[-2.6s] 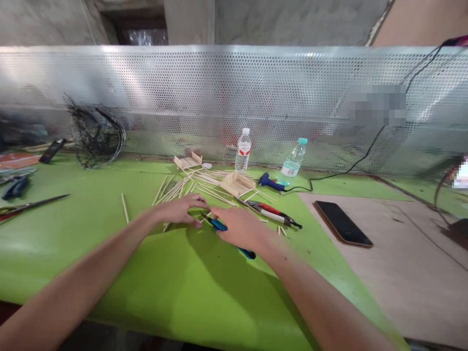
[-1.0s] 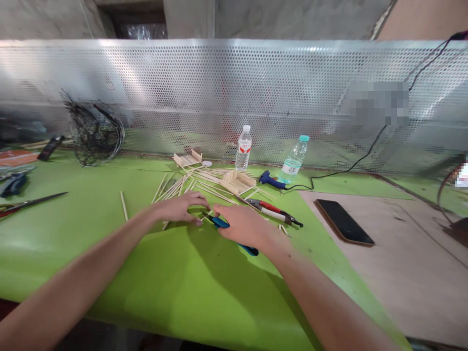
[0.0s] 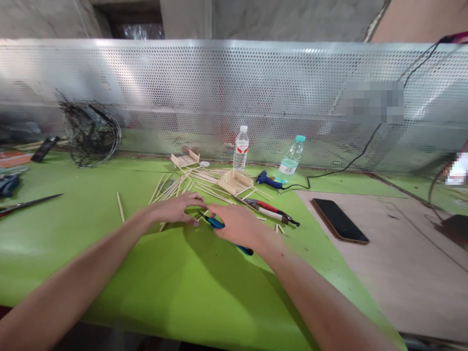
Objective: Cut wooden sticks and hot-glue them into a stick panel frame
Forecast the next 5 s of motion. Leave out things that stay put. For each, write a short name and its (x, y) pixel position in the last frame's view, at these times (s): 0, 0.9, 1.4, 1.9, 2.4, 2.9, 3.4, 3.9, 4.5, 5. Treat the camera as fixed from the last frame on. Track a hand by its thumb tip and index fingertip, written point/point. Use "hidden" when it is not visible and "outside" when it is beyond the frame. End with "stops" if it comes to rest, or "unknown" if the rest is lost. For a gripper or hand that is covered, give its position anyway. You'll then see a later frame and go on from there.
right hand: (219, 229)/(210, 218) (215, 228)/(210, 218) (213, 227)/(209, 218) (219, 227)/(214, 218) (215, 227)/(212, 220) (217, 227)/(213, 218) (214, 228)/(211, 220) (214, 226)/(210, 218) (216, 230)/(214, 219) (225, 227)/(226, 225)

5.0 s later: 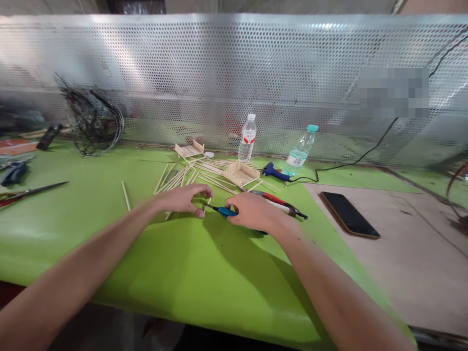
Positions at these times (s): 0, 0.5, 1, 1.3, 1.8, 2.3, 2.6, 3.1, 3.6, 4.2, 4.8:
blue and black utility knife: (228, 213) (231, 210) (231, 208) (232, 207) (230, 196) (234, 195) (234, 194) (235, 195) (246, 183) (244, 184) (237, 188)
short thin wooden stick: (206, 205) (211, 199) (214, 193) (215, 193) (216, 180) (221, 182) (221, 180) (220, 187) (224, 185) (226, 185) (211, 196)
left hand: (205, 217)/(212, 198) (210, 215)/(212, 199) (214, 212)/(217, 192) (216, 209)/(215, 203) (215, 188)/(214, 194) (216, 190)/(216, 197) (216, 190)/(218, 193) (219, 192)/(217, 201) (218, 193)/(216, 200) (218, 191)/(219, 196) (204, 195)/(207, 197)
right hand: (231, 218)/(231, 216) (236, 215)/(232, 214) (236, 213)/(234, 213) (236, 213)/(234, 212) (225, 199)/(229, 199) (222, 193)/(228, 201) (217, 195)/(229, 203) (220, 202)/(233, 206) (226, 182)/(226, 180) (229, 186)/(231, 182) (230, 187)/(234, 184)

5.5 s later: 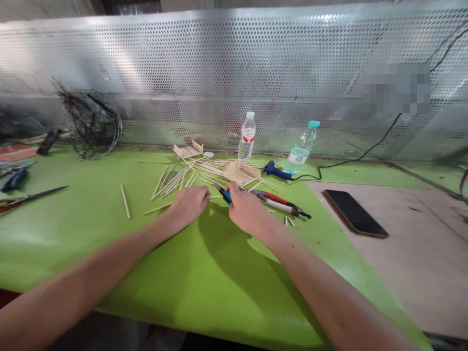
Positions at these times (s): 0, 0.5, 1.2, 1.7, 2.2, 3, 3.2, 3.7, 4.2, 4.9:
blue and black utility knife: (227, 196) (223, 204) (221, 203) (214, 200) (219, 205) (215, 204) (215, 202) (213, 204) (227, 202) (247, 199)
left hand: (208, 195)/(209, 201) (209, 198)/(208, 203) (208, 197)/(207, 201) (206, 199)/(208, 205) (206, 199)/(207, 206) (205, 206)/(209, 207) (204, 204)/(210, 204) (207, 204)/(211, 208) (207, 203)/(210, 207) (209, 196)/(212, 199)
right hand: (237, 205)/(229, 191) (230, 208)/(223, 210) (229, 210)/(222, 211) (225, 214)/(217, 210) (226, 210)/(218, 203) (221, 217)/(217, 211) (223, 214)/(216, 207) (219, 216)/(214, 216) (217, 214)/(213, 213) (246, 206)/(244, 186)

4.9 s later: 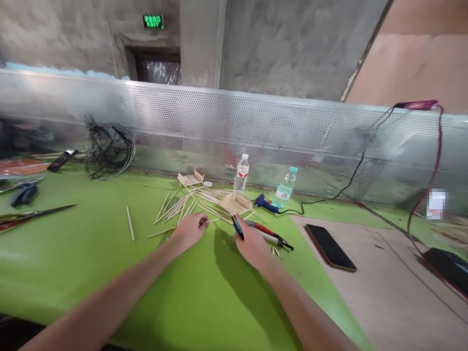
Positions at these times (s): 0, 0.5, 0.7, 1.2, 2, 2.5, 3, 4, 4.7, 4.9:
blue and black utility knife: (238, 228) (233, 234) (233, 234) (233, 236) (246, 224) (248, 242) (246, 241) (241, 231) (233, 235) (233, 234)
short thin wooden stick: (211, 220) (213, 221) (216, 220) (214, 222) (235, 219) (240, 225) (236, 223) (226, 224) stops
left hand: (206, 223)/(207, 225) (209, 218)/(208, 226) (212, 220)/(209, 228) (212, 223)/(214, 222) (232, 220)/(229, 226) (232, 226)/(235, 227) (232, 224)/(235, 225) (219, 225)/(221, 226) stops
right hand: (238, 234)/(236, 215) (237, 240)/(229, 225) (236, 240)/(228, 229) (236, 242)/(227, 229) (246, 231)/(245, 214) (238, 227)/(239, 218) (237, 226)/(240, 217) (237, 238)/(234, 221) (234, 245)/(229, 229) (232, 244)/(230, 230)

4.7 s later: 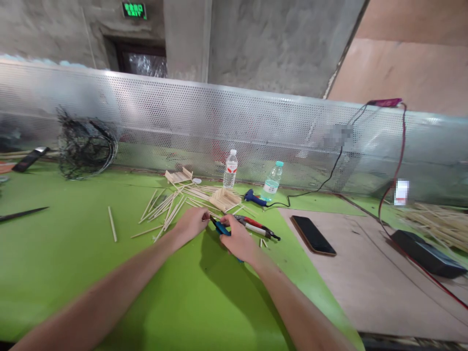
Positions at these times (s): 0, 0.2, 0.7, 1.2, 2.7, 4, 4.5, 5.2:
left hand: (206, 220)/(209, 221) (207, 219)/(208, 222) (207, 220)/(208, 223) (205, 219)/(206, 225) (203, 222)/(205, 226) (205, 226)/(204, 230) stops

